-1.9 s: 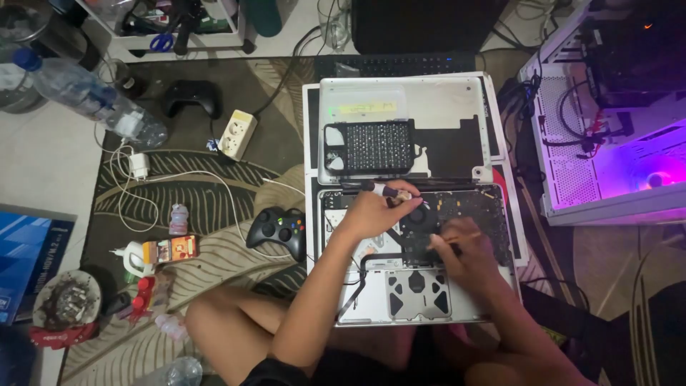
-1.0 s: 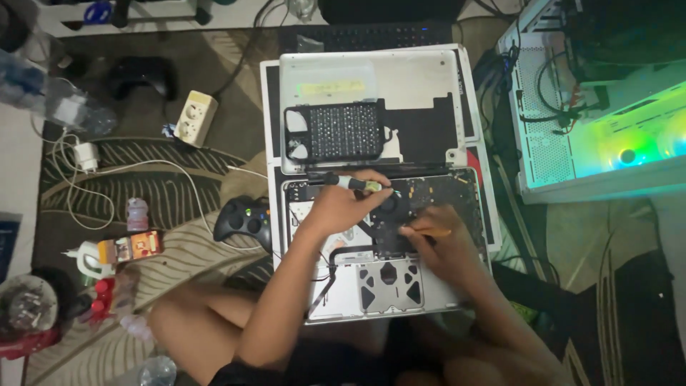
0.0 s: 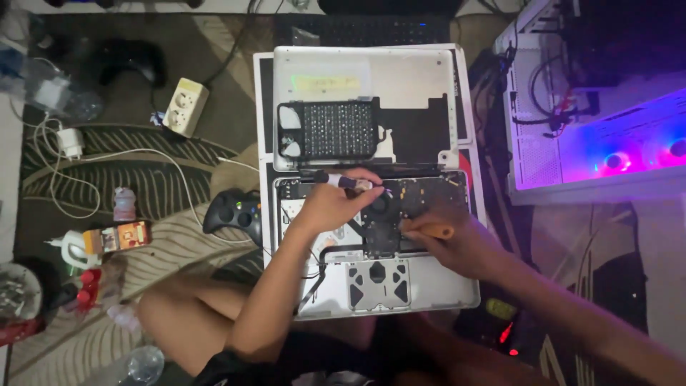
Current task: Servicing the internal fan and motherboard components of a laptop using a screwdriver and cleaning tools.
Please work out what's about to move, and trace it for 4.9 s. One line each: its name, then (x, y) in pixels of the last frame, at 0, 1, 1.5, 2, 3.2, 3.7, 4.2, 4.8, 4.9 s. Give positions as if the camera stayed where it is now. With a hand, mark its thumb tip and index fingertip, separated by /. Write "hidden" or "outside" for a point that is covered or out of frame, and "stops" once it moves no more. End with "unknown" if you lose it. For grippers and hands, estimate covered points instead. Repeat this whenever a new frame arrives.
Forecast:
small brush with orange wooden handle: (429, 228) (420, 229) (422, 228) (433, 220) (458, 210) (469, 207) (475, 207) stops
right hand: (413, 239)/(411, 231) (402, 230)/(406, 234) (403, 226)/(404, 230) (414, 218)/(417, 225) (438, 203)/(439, 218) (455, 194)/(451, 211) (467, 196)/(461, 210) (468, 193)/(459, 208) (461, 193)/(454, 205)

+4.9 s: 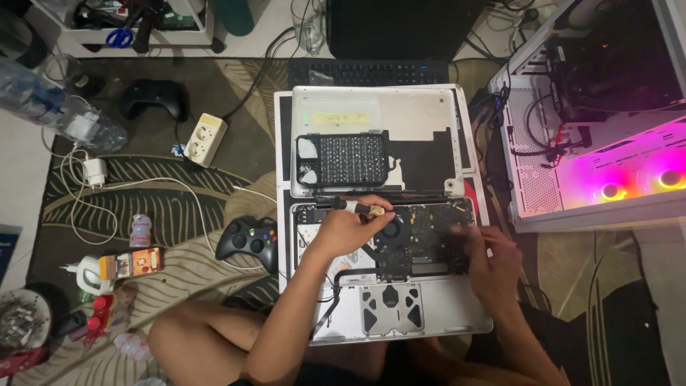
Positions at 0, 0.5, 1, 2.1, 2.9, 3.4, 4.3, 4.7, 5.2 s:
right hand: (469, 226)/(462, 238) (469, 228)/(462, 243) (470, 231)/(463, 245) (462, 225)/(454, 235) (469, 226)/(460, 237) (468, 224)/(459, 237) (470, 227)/(460, 243) (464, 228)/(454, 244) (453, 232)/(446, 244)

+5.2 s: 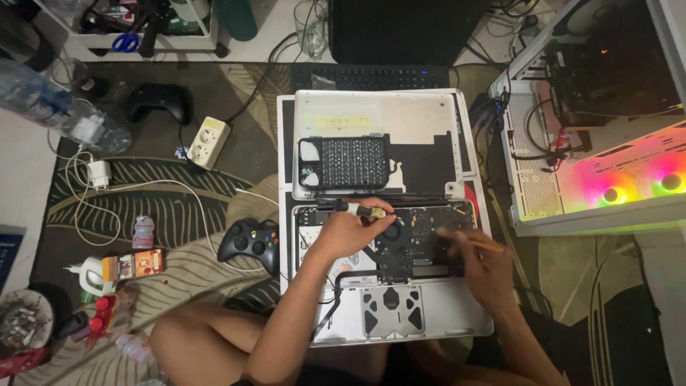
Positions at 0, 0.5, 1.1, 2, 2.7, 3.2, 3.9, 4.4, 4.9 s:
small brush with orange wooden handle: (472, 240) (467, 241) (460, 245) (460, 245) (456, 249) stops
right hand: (455, 234)/(447, 246) (453, 235)/(446, 247) (457, 238)/(449, 250) (449, 241)/(447, 267) (446, 248)/(444, 267) (446, 244)/(442, 258) (444, 244)/(444, 263) (445, 244)/(444, 270) (445, 241)/(440, 261)

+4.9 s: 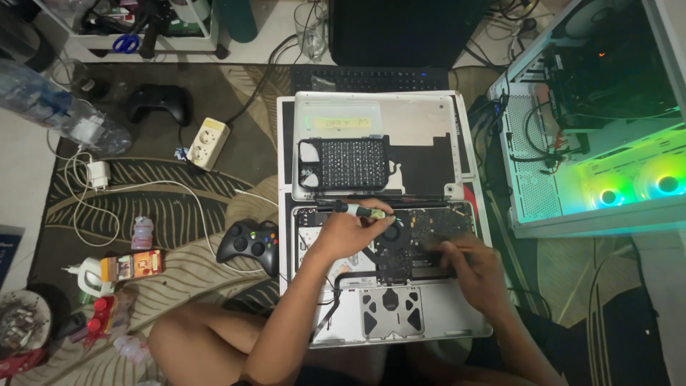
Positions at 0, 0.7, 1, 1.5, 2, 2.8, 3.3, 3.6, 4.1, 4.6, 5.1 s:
small brush with orange wooden handle: (452, 249) (452, 249) (461, 246) (456, 247) (454, 249) (452, 251) (453, 248) (447, 247) (435, 254) (418, 261) (418, 265)
right hand: (445, 243)/(440, 262) (443, 246)/(440, 269) (446, 245)/(440, 253) (442, 246)/(437, 253) (439, 249)/(435, 256) (442, 251)/(435, 267) (441, 250)/(433, 247) (436, 253)/(431, 250) (424, 252)/(415, 257) (414, 265)/(404, 267) (414, 267)/(406, 273)

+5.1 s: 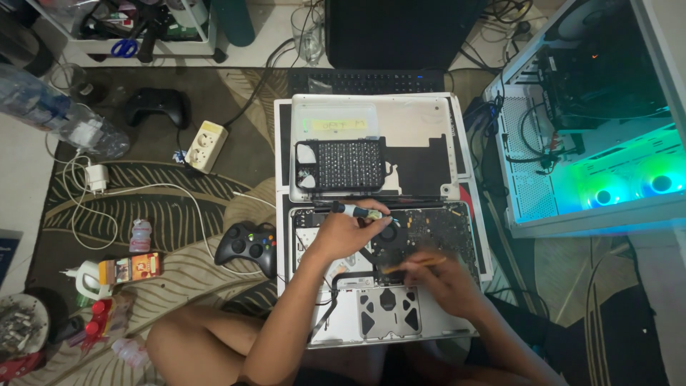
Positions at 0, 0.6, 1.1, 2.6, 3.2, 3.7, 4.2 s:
small brush with orange wooden handle: (415, 265) (426, 252) (432, 250) (442, 244) (447, 248) (452, 244) (456, 242)
right hand: (411, 267)/(403, 273) (418, 254)/(414, 258) (430, 250)/(428, 270) (433, 242)/(434, 261) (440, 242)/(439, 262) (449, 238)/(443, 253) (451, 237)/(446, 253)

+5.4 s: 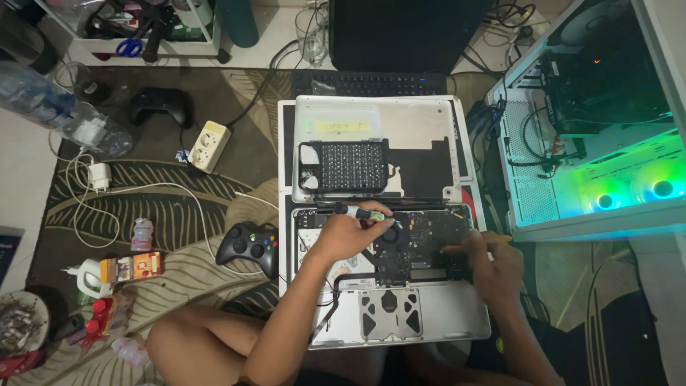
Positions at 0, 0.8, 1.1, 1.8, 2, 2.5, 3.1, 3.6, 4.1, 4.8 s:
small brush with orange wooden handle: (476, 243) (460, 247) (468, 240) (462, 248) (464, 251) (463, 243) (473, 242) stops
right hand: (475, 229)/(461, 249) (456, 239)/(451, 263) (463, 238)/(455, 252) (464, 238)/(453, 258) (460, 238)/(451, 259) (460, 238)/(454, 253) (467, 232)/(458, 249) (476, 231)/(463, 252) (467, 233)/(457, 255) (473, 234)/(465, 258)

